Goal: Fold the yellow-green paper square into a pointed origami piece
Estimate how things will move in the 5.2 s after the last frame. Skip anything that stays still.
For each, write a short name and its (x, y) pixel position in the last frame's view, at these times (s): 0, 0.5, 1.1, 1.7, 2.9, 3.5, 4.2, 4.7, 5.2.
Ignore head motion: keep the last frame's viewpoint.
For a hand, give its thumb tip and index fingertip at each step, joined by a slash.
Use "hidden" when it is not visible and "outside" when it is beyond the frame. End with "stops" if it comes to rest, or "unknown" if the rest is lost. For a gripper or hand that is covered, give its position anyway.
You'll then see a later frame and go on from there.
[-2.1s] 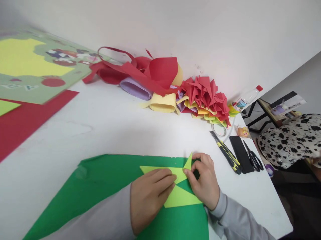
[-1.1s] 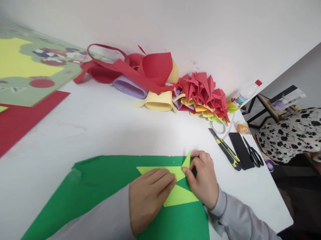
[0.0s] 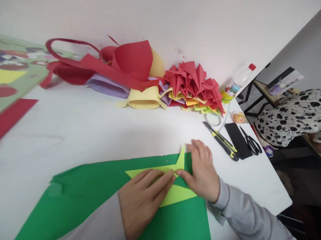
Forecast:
yellow-green folded origami paper: (171, 185) (172, 185) (173, 185) (172, 178) (166, 175) (170, 172) stops
left hand: (162, 188)/(175, 179) (162, 188)/(175, 179) (166, 190)/(175, 179) (166, 188)/(176, 180) (154, 177)/(164, 170) (158, 181)/(168, 176) (159, 176)/(170, 168) stops
right hand: (179, 169)/(187, 147) (184, 169)/(180, 155) (158, 197)/(177, 156) (162, 189)/(176, 149) (179, 178)/(189, 167) (191, 160)/(192, 151) (171, 180)/(167, 167) (175, 168)/(168, 166) (173, 168)/(171, 171)

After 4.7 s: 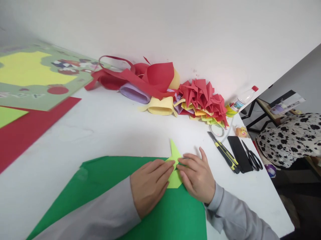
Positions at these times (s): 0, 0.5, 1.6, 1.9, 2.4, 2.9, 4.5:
yellow-green folded origami paper: (174, 175) (174, 176) (171, 176) (171, 180) (166, 194) (166, 198) (164, 183)
left hand: (166, 177)/(175, 168) (165, 177)/(175, 170) (167, 175)/(172, 160) (169, 177)/(170, 159) (173, 188)/(158, 196) (175, 188)/(156, 196) unknown
right hand: (181, 172)/(174, 169) (179, 171)/(175, 174) (175, 168)/(176, 159) (175, 171)/(179, 166) (164, 185)/(176, 190) (170, 181)/(179, 193) (173, 178)/(179, 173)

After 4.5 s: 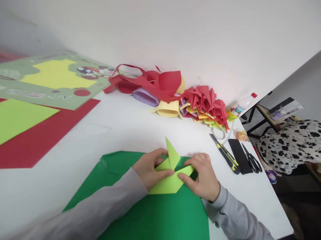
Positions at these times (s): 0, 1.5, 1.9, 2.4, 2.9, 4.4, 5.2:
yellow-green folded origami paper: (171, 177) (176, 172) (175, 173) (176, 173) (176, 173) (175, 175) (176, 176)
right hand: (178, 173)/(183, 170) (190, 172)/(185, 172) (184, 187)/(181, 188) (185, 190)/(180, 187) (183, 190)/(179, 188) (193, 183)/(180, 176) (189, 182)/(181, 181)

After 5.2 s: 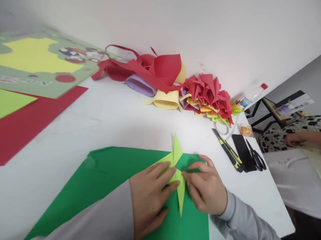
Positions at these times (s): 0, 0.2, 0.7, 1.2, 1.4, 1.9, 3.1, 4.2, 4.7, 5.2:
yellow-green folded origami paper: (175, 173) (176, 174) (175, 175) (175, 174) (171, 171) (163, 170) (171, 169) (170, 164) (170, 167) (169, 164)
left hand: (163, 207)/(179, 185) (165, 205)/(181, 182) (170, 204)/(180, 184) (165, 183)/(176, 181) (170, 172)/(174, 160) (164, 167)/(168, 139) (181, 164)/(173, 158) (179, 144)/(180, 139) unknown
right hand: (189, 182)/(180, 181) (188, 186)/(179, 187) (190, 187)/(184, 191) (185, 170)/(184, 169) (168, 187)/(180, 172) (165, 180)/(175, 166) (182, 162)/(184, 168) (183, 163)/(186, 165) (180, 161)/(183, 165) (180, 163)/(184, 165)

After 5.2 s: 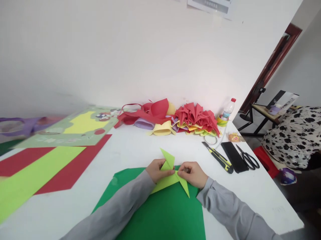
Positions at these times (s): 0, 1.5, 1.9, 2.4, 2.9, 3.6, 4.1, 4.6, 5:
yellow-green folded origami paper: (169, 179) (170, 179) (170, 180) (170, 180) (170, 184) (173, 184) (170, 185) (175, 188) (174, 186)
left hand: (172, 164)/(173, 162) (176, 173)/(172, 173) (176, 172)/(172, 173) (175, 172)/(172, 172) (177, 175)/(173, 176) (178, 173)/(174, 176) unknown
right hand: (175, 173)/(179, 176) (175, 175)/(180, 180) (175, 175)/(179, 179) (175, 174)/(180, 179) (176, 173)/(184, 181) (179, 174)/(188, 183) (183, 187)/(193, 195) (180, 182)/(188, 189) (181, 174)/(192, 185)

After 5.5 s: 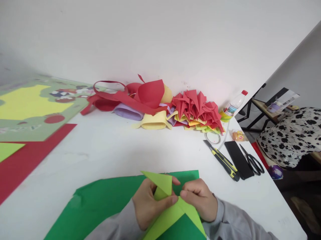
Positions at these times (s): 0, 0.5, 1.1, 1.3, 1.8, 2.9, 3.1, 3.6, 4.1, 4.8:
yellow-green folded origami paper: (170, 211) (171, 206) (170, 204) (170, 205) (170, 205) (170, 204) (171, 204) stops
left hand: (179, 194)/(175, 184) (179, 189)/(176, 184) (177, 190)/(174, 183) (179, 191)/(175, 183) (178, 191)/(176, 181) (175, 191)/(178, 176) (179, 195)/(180, 180) (181, 196)/(181, 180) (181, 194)/(181, 180) (181, 196)/(181, 182)
right hand: (179, 193)/(191, 204) (177, 194)/(182, 200) (177, 192)/(181, 200) (177, 194)/(180, 201) (176, 195)/(182, 201) (176, 192)/(180, 197) (176, 191)/(180, 197) (174, 193)/(183, 199) (175, 190)/(183, 198) (177, 193)/(181, 201)

